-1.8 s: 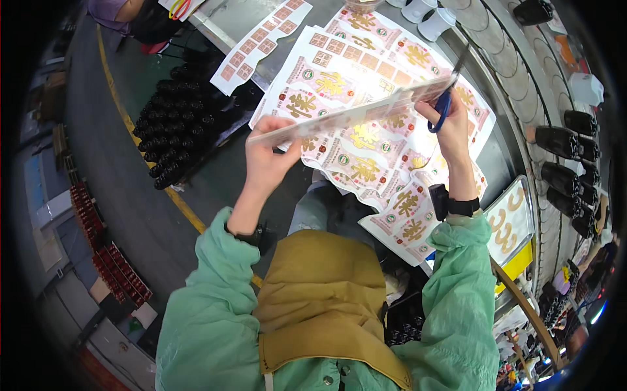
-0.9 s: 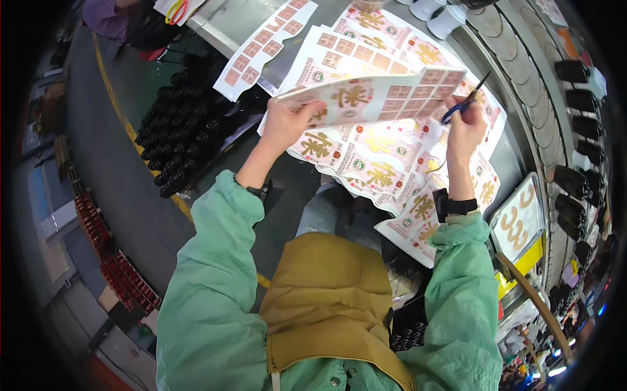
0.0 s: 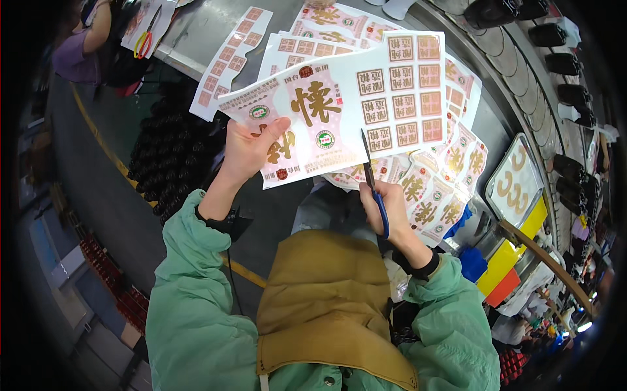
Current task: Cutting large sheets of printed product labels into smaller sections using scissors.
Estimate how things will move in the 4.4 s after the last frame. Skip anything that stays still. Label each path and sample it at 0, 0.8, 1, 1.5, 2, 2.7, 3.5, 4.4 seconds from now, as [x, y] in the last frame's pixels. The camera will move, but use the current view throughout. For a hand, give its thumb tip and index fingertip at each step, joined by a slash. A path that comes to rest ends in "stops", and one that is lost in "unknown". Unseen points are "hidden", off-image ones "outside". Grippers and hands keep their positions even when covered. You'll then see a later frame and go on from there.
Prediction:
blue-handled scissors: [373, 186] [365, 192] [369, 193] [353, 178] [358, 186] [358, 138] [429, 118] [451, 136]
small sheet with two pink labels: [306, 122] [306, 151] [314, 155] [290, 156] [299, 163] [305, 137] [354, 128] [246, 70]
sheet piece with grid of square labels: hidden hidden hidden hidden hidden [393, 105] [402, 127] [294, 63]
left hand: [284, 124]/[285, 115] [290, 150]/[291, 135] [299, 156]/[302, 143] [276, 162]/[279, 151] [286, 165]/[288, 156] [293, 141]/[296, 128] [346, 127]/[343, 112] [241, 81]/[236, 70]
right hand: [360, 186]/[369, 204] [349, 196]/[354, 204] [355, 202]/[360, 217] [346, 195]/[346, 199] [341, 188]/[342, 197] [347, 141]/[345, 152] [418, 129]/[429, 133] [430, 142]/[437, 144]

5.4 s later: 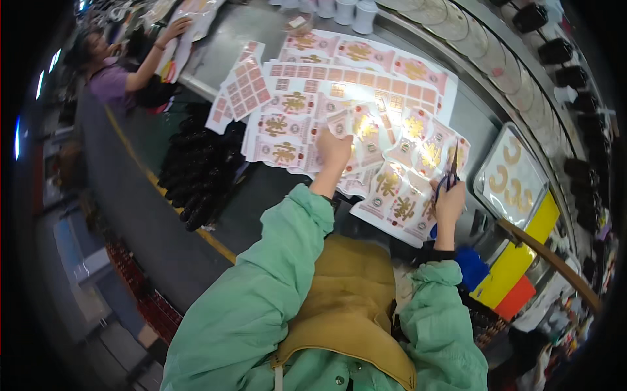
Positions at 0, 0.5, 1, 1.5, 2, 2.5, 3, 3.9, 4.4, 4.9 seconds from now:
blue-handled scissors: [452, 174] [456, 178] [462, 185] [451, 239] [455, 343] [527, 299] [526, 287] [436, 174] [436, 138] [432, 135]
small sheet with two pink labels: [353, 135] [251, 88] [350, 146] [396, 211] [457, 311] [539, 280] [541, 262] hidden hidden hidden
medium sheet with six pink labels: [411, 178] [411, 178] [411, 178] [439, 205] [474, 316] [526, 280] [532, 252] stops
large sheet of pink and square labels: [333, 112] [333, 112] [333, 112] [333, 112] [333, 112] [333, 112] [333, 112] [333, 112] [333, 112] [324, 129]
left hand: [349, 137]/[338, 134] [240, 90]/[229, 88] [342, 146]/[340, 131] [400, 210]/[403, 167] [472, 304]/[488, 286] [469, 265]/[481, 251] [454, 256]/[462, 241] [271, 153]/[251, 152] [257, 150]/[245, 150] [270, 164]/[270, 157]
right hand: [434, 183]/[450, 186] [440, 184]/[455, 187] [443, 186]/[452, 187] [433, 238]/[437, 226] [460, 331]/[465, 323] [534, 293]/[530, 294] [529, 283]/[523, 281] [424, 177]/[428, 183] [419, 141]/[435, 148] [419, 139]/[432, 147]

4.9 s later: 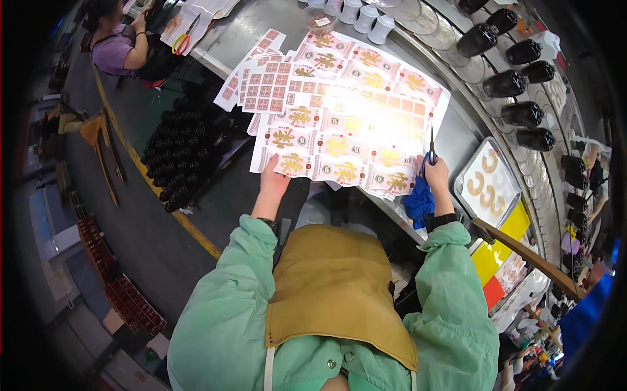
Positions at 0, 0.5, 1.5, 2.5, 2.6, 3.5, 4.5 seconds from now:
blue-handled scissors: [431, 153] [449, 154] [432, 93] [401, 88] [403, 88] [395, 90] [386, 151]
large sheet of pink and square labels: [341, 135] [335, 155] [344, 40] [346, 26] [348, 27] [338, 35] [313, 122]
left hand: [279, 158]/[278, 151] [273, 154]/[271, 147] [266, 42]/[256, 25] [292, 39]/[282, 25] [294, 42]/[284, 30] [290, 56]/[286, 52] [283, 145]/[285, 141]
right hand: [419, 155]/[430, 164] [436, 158]/[444, 161] [411, 78]/[427, 69] [391, 75]/[399, 75] [392, 75]/[401, 74] [381, 80]/[389, 80] [374, 148]/[379, 163]

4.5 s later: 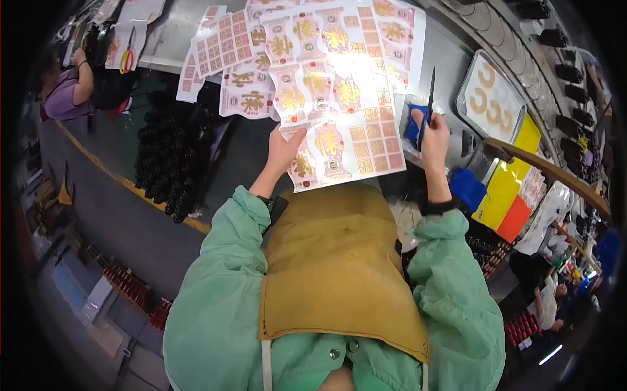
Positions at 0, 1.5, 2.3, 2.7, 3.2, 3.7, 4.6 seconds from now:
blue-handled scissors: [429, 112] [367, 205] [361, 201] [358, 195] [360, 189] [361, 173] [380, 137]
large sheet of pink and square labels: [331, 93] [340, 105] [337, 112] [337, 115] [333, 116] [325, 116] [334, 120]
left hand: [305, 131]/[303, 124] [310, 136]/[312, 131] [305, 142]/[307, 137] [305, 149]/[308, 142] [304, 158]/[306, 152] [310, 164]/[311, 159] [341, 172]/[340, 166]
right hand: [415, 112]/[422, 126] [359, 208]/[364, 223] [355, 202]/[360, 218] [351, 195]/[353, 211] [352, 191]/[353, 204] [345, 186]/[339, 175] [377, 204]/[365, 198]

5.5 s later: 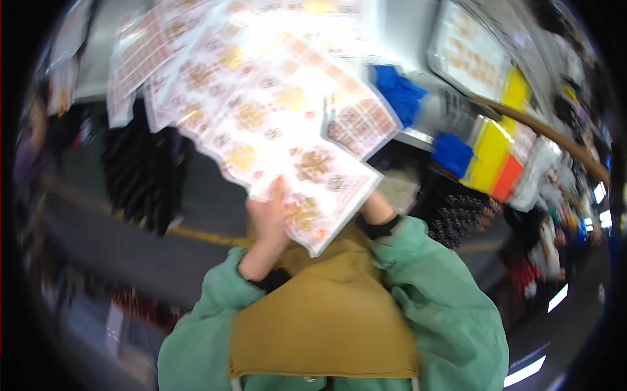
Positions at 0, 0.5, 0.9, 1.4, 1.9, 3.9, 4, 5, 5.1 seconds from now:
blue-handled scissors: [326, 122] [334, 131] [333, 137] [337, 142] [333, 146] [330, 124] [330, 124] [324, 127] [325, 127]
large sheet of pink and square labels: [269, 112] [271, 111] [267, 115] [262, 114] [256, 117] [262, 127] [262, 127] [252, 110] [254, 114]
left hand: [282, 179]/[279, 173] [281, 180]/[279, 171] [278, 182]/[278, 174] [275, 186]/[274, 174] [261, 187]/[261, 177] [258, 207]/[257, 191] [258, 208]/[257, 191] [207, 124]/[208, 114] [212, 133]/[212, 123]
right hand: [306, 159]/[297, 156] [321, 160]/[314, 159] [328, 150]/[324, 156] [331, 148]/[329, 158] [324, 154]/[331, 175] [321, 137]/[334, 151] [321, 135]/[332, 148] [310, 131]/[318, 147] [312, 136]/[309, 146]

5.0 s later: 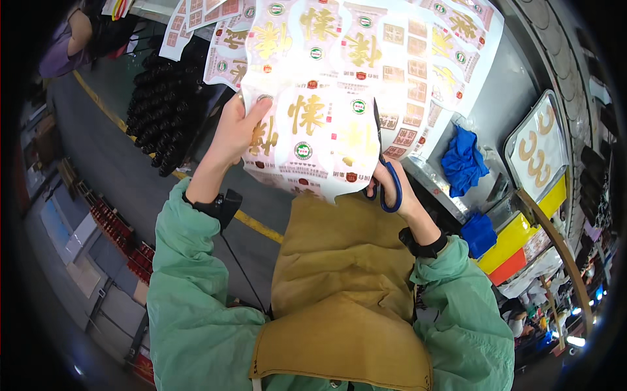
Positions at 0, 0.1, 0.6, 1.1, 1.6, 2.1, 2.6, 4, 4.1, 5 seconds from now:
blue-handled scissors: [382, 159] [384, 161] [389, 121] [396, 117] [396, 110] [400, 142] [406, 153] [391, 151] [389, 146] [390, 122]
large sheet of pink and square labels: [318, 108] [319, 113] [319, 130] [320, 137] [320, 136] [312, 130] [306, 130] [306, 134] [305, 132] [302, 129]
left hand: [267, 100]/[271, 90] [267, 112]/[272, 101] [269, 151]/[269, 137] [278, 171]/[276, 154] [275, 172]/[273, 155] [255, 154]/[258, 134] [243, 148]/[248, 125] [246, 146]/[251, 125] [248, 147]/[252, 126] [244, 150]/[249, 131]
right hand: [368, 158]/[366, 176] [369, 164]/[358, 171] [356, 185]/[357, 161] [364, 169]/[362, 160] [368, 158]/[363, 154] [393, 155]/[381, 170] [399, 177]/[406, 195] [379, 158]/[377, 172] [371, 148]/[364, 153] [360, 131]/[353, 125]

